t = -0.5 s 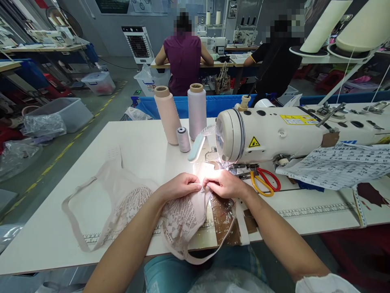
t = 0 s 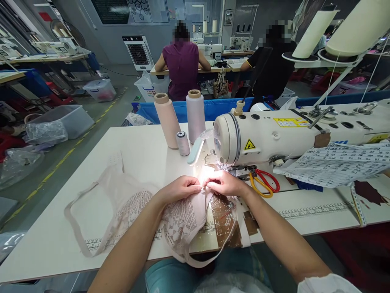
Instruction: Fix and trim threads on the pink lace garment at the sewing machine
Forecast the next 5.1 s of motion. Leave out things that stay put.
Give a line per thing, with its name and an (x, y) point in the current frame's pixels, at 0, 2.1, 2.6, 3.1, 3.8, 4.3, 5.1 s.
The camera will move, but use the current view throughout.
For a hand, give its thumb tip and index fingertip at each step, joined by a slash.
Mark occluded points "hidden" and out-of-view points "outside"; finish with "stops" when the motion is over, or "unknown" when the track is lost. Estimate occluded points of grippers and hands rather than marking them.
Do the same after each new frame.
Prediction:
pink lace bra: (180, 221) hidden (176, 217) (176, 212) stops

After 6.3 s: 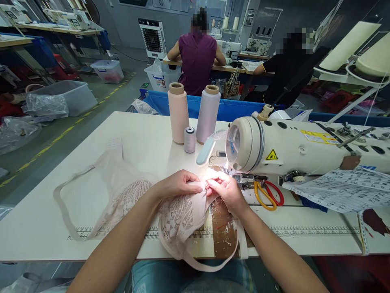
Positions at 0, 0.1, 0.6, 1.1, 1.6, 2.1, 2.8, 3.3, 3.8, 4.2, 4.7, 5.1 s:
left hand: (203, 190)/(192, 192) (203, 190)/(192, 192) (205, 191)/(194, 195) (204, 191)/(200, 197) (204, 192)/(199, 197) (204, 192)/(198, 197) stops

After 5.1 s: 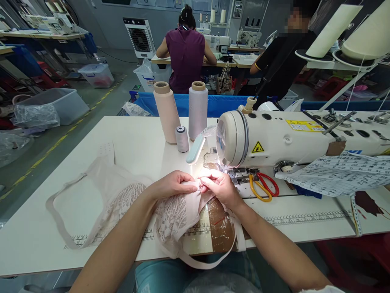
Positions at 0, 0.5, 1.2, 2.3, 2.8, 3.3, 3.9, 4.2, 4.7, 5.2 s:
left hand: (197, 188)/(190, 193) (198, 189)/(192, 195) (199, 186)/(188, 192) (198, 180)/(190, 185) (197, 179)/(190, 185) (198, 180)/(187, 185) (195, 179)/(186, 183) (198, 182)/(186, 185) (192, 175)/(181, 180) (197, 186)/(198, 175)
right hand: (200, 179)/(199, 180) (198, 181)/(200, 183) (197, 180)/(199, 186) (199, 183)/(198, 192) (201, 182)/(199, 189) (202, 180)/(198, 182) (199, 184)/(195, 180) (200, 186)/(193, 183) (210, 190)/(210, 195) (223, 193)/(219, 195)

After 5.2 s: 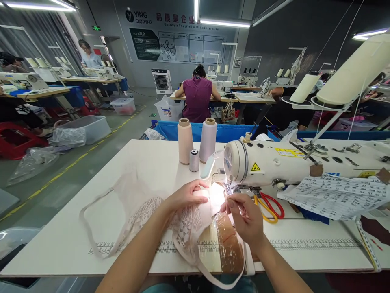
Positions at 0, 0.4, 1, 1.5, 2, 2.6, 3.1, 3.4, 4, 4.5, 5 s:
pink lace bra: (186, 224) (185, 230) (184, 238) (186, 235) (183, 234) (183, 230) (184, 233) (185, 234) (184, 236) stops
left hand: (208, 199)/(208, 191) (208, 202)/(212, 195) (206, 207)/(206, 212) (207, 204)/(197, 211) (203, 203)/(194, 207) (202, 198)/(199, 204) (201, 198)/(199, 205) (202, 200)/(201, 207) (204, 201)/(200, 210) (204, 201)/(201, 210) (205, 205)/(203, 211)
right hand: (231, 203)/(228, 204) (241, 198)/(238, 196) (237, 198)/(232, 192) (215, 201)/(215, 206) (202, 197)/(204, 200) (205, 195)/(204, 200) (206, 194)/(206, 199) (207, 196)/(208, 200) (203, 196)/(205, 202) (206, 199)/(204, 203) (205, 208)/(209, 206)

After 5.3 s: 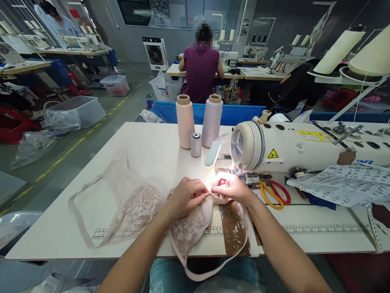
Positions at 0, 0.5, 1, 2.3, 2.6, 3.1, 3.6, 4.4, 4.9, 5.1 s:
left hand: (208, 194)/(207, 198) (208, 192)/(206, 197) (207, 194)/(206, 198) (204, 187)/(201, 194) (204, 187)/(202, 193) (206, 188)/(205, 189) (205, 191)/(206, 181) (210, 190)/(208, 193) (210, 190)/(204, 192) (209, 191)/(204, 192)
right hand: (210, 190)/(215, 189) (212, 192)/(212, 194) (212, 184)/(215, 190) (210, 188)/(212, 193) (208, 195)/(211, 201) (207, 184)/(207, 187) (206, 186)/(208, 189) (208, 186)/(210, 188) (209, 181)/(211, 184) (209, 180)/(210, 183)

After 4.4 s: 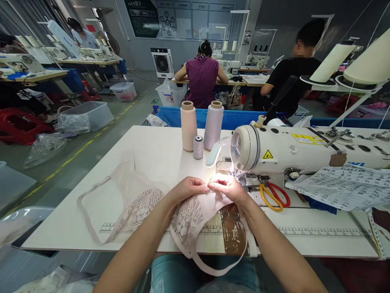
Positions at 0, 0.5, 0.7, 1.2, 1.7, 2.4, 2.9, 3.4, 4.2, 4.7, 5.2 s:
left hand: (211, 189)/(208, 192) (210, 189)/(205, 191) (209, 189)/(204, 191) (209, 191)/(204, 193) (208, 191)/(204, 193) (209, 191)/(204, 193) (205, 189)/(204, 191) (209, 193)/(204, 194) stops
right hand: (209, 185)/(211, 188) (209, 180)/(212, 183) (209, 180)/(211, 183) (217, 178)/(218, 182) (227, 181)/(224, 180) (238, 178)/(236, 179) (235, 181)/(234, 181) (236, 181)/(235, 181) (242, 183)/(241, 181) stops

